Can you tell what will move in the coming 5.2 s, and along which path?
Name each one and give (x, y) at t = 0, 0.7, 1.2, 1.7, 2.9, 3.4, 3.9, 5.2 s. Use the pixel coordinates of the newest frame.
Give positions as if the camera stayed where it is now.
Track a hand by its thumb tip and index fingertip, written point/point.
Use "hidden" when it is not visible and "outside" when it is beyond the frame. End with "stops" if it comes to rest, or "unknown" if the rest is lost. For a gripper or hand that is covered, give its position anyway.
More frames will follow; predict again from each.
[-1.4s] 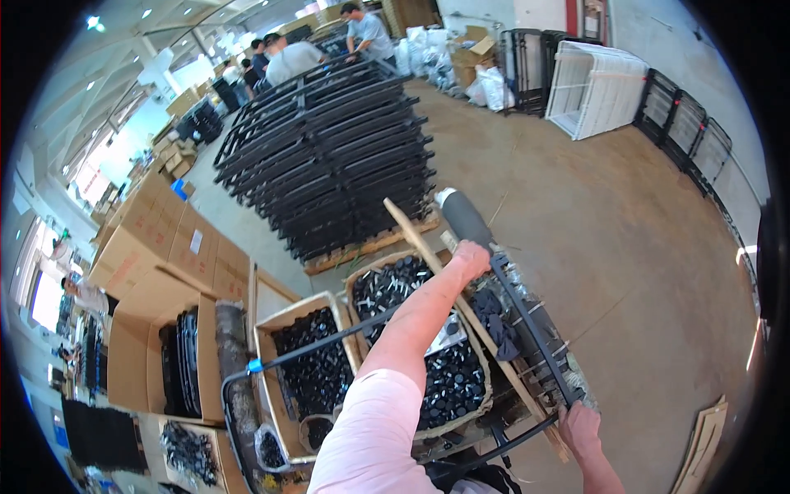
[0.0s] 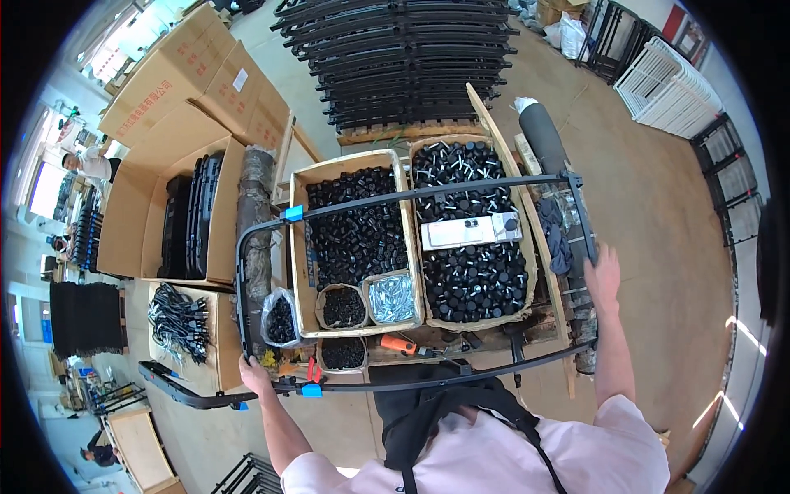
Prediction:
black metal tube frame with blue clips: (407, 194) (390, 196) (390, 196) (390, 196) (391, 199) (389, 203) (380, 202) (395, 200)
black knob screw: hidden hidden (497, 209) (439, 301) (389, 381) (414, 382) hidden hidden
black knob screw: hidden hidden (504, 215) (449, 295) (415, 169) (413, 169) hidden hidden
left hand: (254, 353)/(244, 351) (263, 356)/(262, 351) (390, 278)/(392, 268) (434, 284)/(448, 285) (397, 381)/(395, 372) (419, 386)/(416, 374) (449, 389)/(446, 375) (446, 381)/(450, 370)
right hand: (587, 258)/(592, 252) (488, 210)/(488, 204) (492, 222)/(497, 215) (454, 305)/(457, 283) (415, 182)/(420, 174) (411, 178)/(428, 174) (413, 175)/(416, 168) (424, 186)/(424, 176)

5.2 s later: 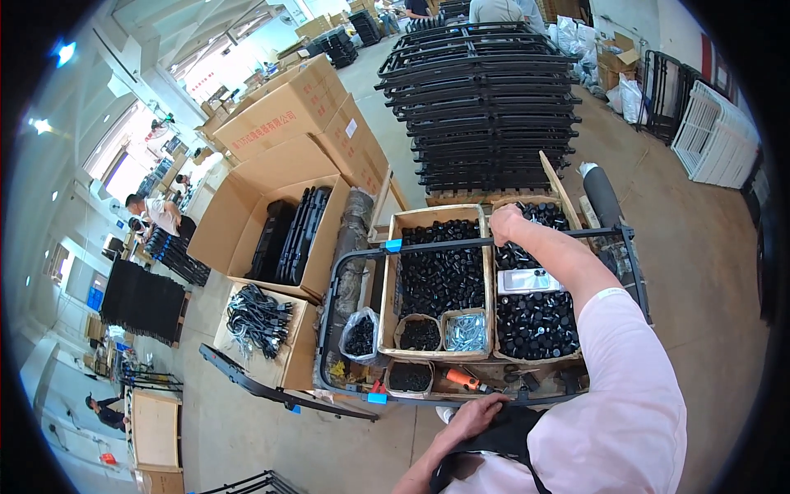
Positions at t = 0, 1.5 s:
left hand: (501, 406)/(506, 398) (513, 402)/(508, 381)
right hand: (499, 236)/(499, 228) (510, 215)/(506, 211)

